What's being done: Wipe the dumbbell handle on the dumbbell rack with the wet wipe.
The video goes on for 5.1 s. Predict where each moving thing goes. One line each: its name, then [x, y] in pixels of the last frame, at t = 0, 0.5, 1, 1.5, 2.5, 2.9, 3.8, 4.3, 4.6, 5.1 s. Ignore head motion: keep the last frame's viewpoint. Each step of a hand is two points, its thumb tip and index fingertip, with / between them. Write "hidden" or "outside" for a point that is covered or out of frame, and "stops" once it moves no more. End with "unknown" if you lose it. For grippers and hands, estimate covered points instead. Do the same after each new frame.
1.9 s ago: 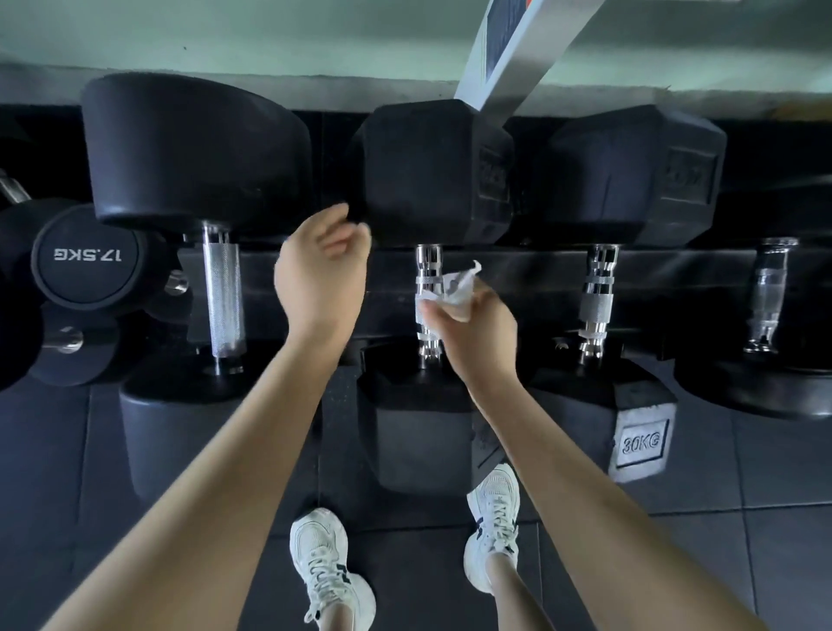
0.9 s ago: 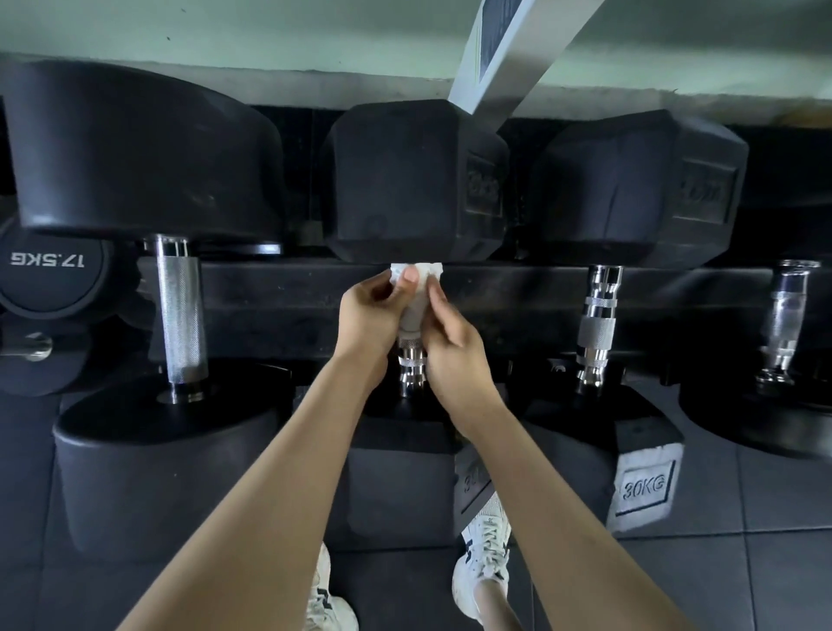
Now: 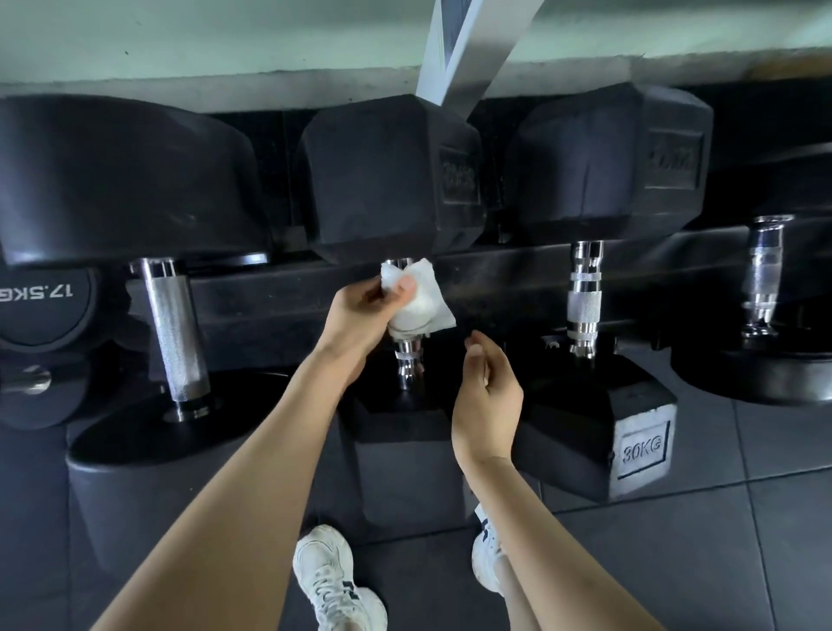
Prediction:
white wet wipe: [419, 298] [424, 293] [416, 371] [491, 365] [596, 259] [600, 262] [577, 310] [581, 282] [582, 333] [589, 311]
left hand: [414, 276]/[416, 285] [416, 259]/[397, 294] [406, 360]/[389, 380] [491, 390]/[498, 350] [661, 173]/[568, 106] [651, 180]/[575, 101] [642, 182]/[567, 105] [644, 182]/[565, 106] [653, 181]/[574, 103] [570, 296]/[574, 303]
right hand: [478, 347]/[472, 327] [476, 352]/[474, 330] [475, 355]/[467, 334] [509, 356]/[486, 345] [582, 261]/[587, 272] [584, 270]/[612, 294] [577, 309]/[551, 308] [574, 284]/[566, 277] [572, 353]/[586, 345] [609, 322]/[585, 303]

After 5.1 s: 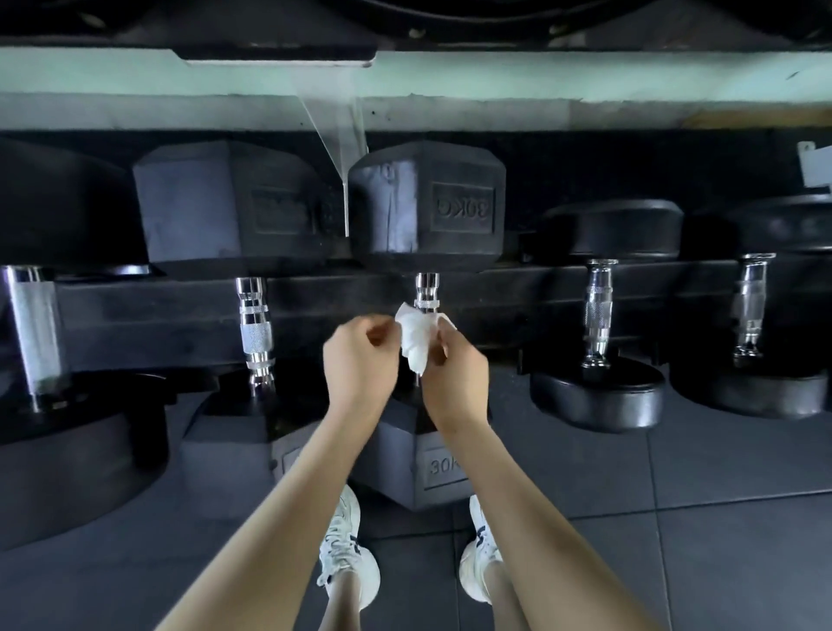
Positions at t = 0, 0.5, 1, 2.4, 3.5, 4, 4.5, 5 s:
white wet wipe: [419, 334] [431, 289] [434, 300] [422, 353] [590, 355] [624, 290] [592, 292] [598, 320]
left hand: [389, 319]/[398, 326] [423, 288]/[429, 288] [426, 280]/[419, 305] [449, 366]/[427, 367] [606, 333]/[581, 327] [590, 257]/[592, 253] [640, 223]/[565, 196] [628, 227]/[561, 200]
right hand: [433, 345]/[419, 326] [462, 347]/[449, 373] [473, 360]/[453, 358] [481, 361]/[462, 362] [610, 345]/[579, 346] [630, 292]/[623, 297] [596, 295]/[595, 285] [594, 327]/[594, 336]

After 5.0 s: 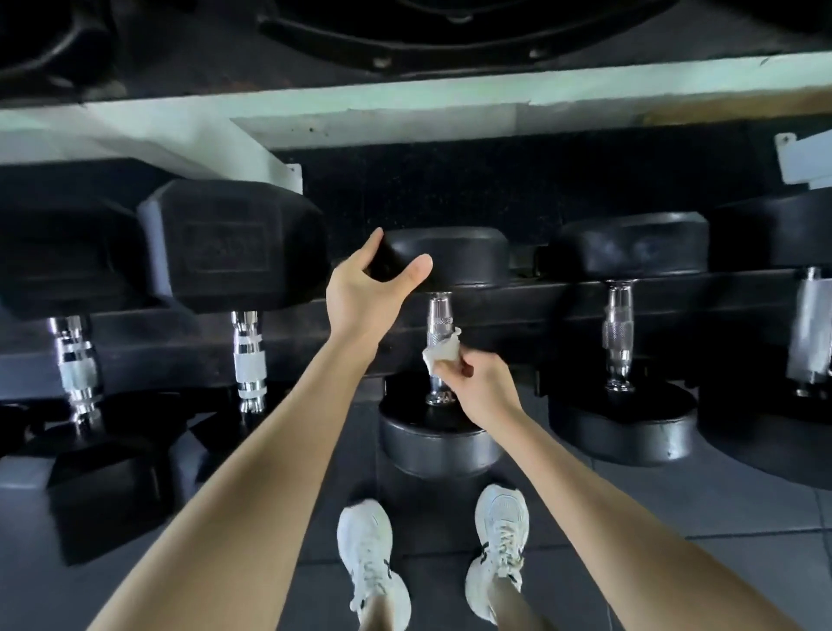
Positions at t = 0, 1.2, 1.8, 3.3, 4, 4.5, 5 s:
white wet wipe: [443, 351] [440, 330] [445, 296] [433, 306] [438, 346] [443, 366] [445, 360]
left hand: [428, 257]/[377, 227] [434, 259]/[407, 265] [449, 270]/[422, 216] [437, 265]/[411, 216] [439, 264]/[414, 215] [441, 271]/[419, 218] [441, 284]/[419, 227]
right hand: [437, 360]/[440, 368] [428, 346]/[431, 343] [421, 319]/[431, 308] [424, 302]/[432, 305] [433, 329]/[424, 330] [423, 358]/[431, 363] [421, 351]/[434, 357]

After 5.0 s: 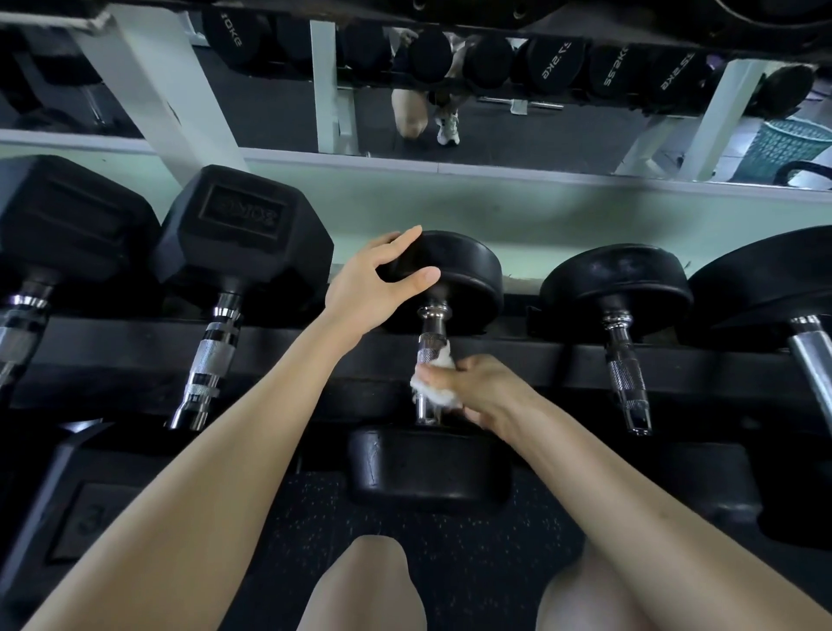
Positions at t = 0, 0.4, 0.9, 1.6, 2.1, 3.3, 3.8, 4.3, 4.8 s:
white wet wipe: [435, 383] [452, 372] [419, 365] [431, 333] [436, 335] [438, 351] [435, 367] [434, 355] [426, 399]
left hand: [439, 268]/[422, 223] [438, 267]/[422, 223] [388, 324]/[402, 330] [443, 318]/[441, 336] [443, 328]/[437, 343] [450, 345]/[415, 366] [448, 339]/[422, 363] [455, 338]/[435, 358] [448, 401]/[410, 405]
right hand: [410, 366]/[423, 379] [427, 359]/[425, 361] [439, 340]/[424, 347] [440, 346]/[427, 322] [476, 353]/[466, 343] [480, 259]/[471, 238] stops

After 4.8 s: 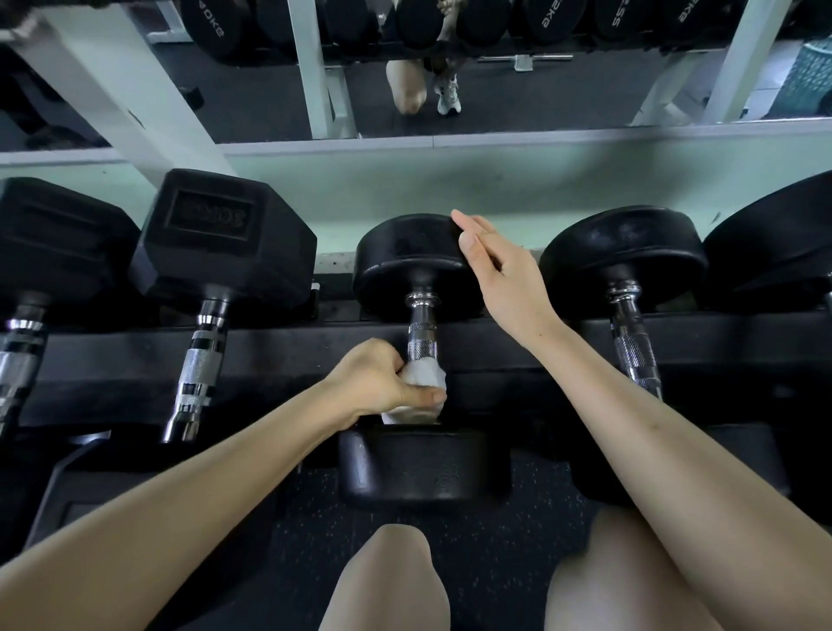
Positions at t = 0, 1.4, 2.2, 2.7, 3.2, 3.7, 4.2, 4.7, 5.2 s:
white wet wipe: [419, 392] [640, 349] [651, 330] [631, 317] [628, 312] [660, 388] [654, 379] [651, 381] [665, 390]
left hand: [442, 392]/[403, 399] [643, 247]/[654, 214] [619, 251]/[651, 214] [621, 249]/[654, 212] stops
right hand: [464, 237]/[451, 216] [633, 318]/[637, 302] [635, 308]/[635, 306] [618, 305]/[618, 312] [614, 308]/[617, 313] [645, 406]/[666, 412] [621, 398]/[662, 384] [620, 412]/[638, 397] [643, 370]/[673, 383]

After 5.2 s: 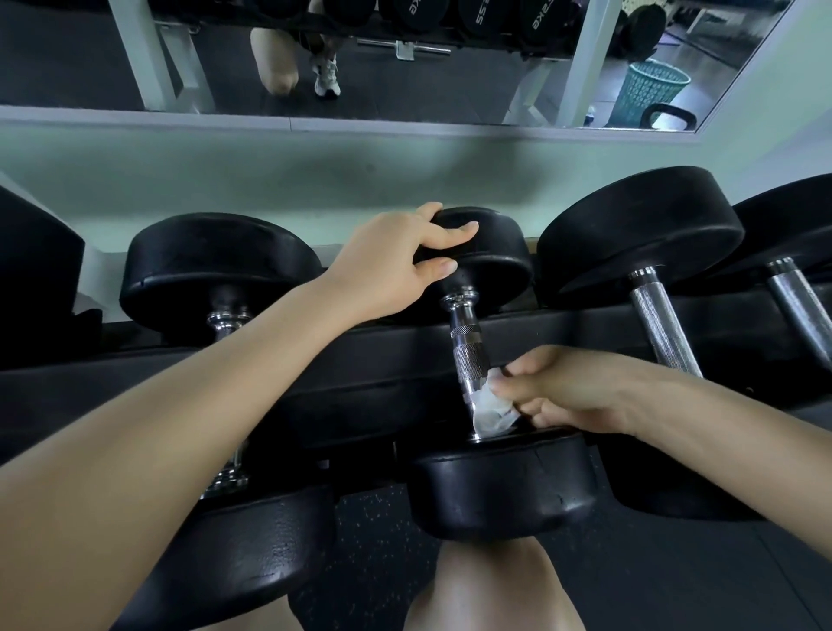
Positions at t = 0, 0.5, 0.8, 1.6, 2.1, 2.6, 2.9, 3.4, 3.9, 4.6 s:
white wet wipe: [493, 405] [482, 383] [463, 327] [477, 331] [461, 351] [475, 345] [480, 342] [467, 371] [478, 358] [479, 408]
left hand: [450, 257]/[479, 215] [448, 259]/[477, 222] [448, 262]/[475, 231] [449, 259]/[477, 229] [419, 265]/[435, 253] [480, 319]/[456, 322] [474, 305]/[463, 314] [472, 330]/[443, 326] [473, 320]/[472, 344] [490, 391]/[468, 381]
right hand: [475, 383]/[497, 398] [454, 358]/[493, 376] [447, 301]/[461, 326] [451, 294]/[466, 314] [478, 337]/[459, 311] [505, 360]/[483, 334] [531, 353]/[518, 345] [473, 378]/[474, 369] [513, 347]/[501, 364] [516, 363]/[517, 391]

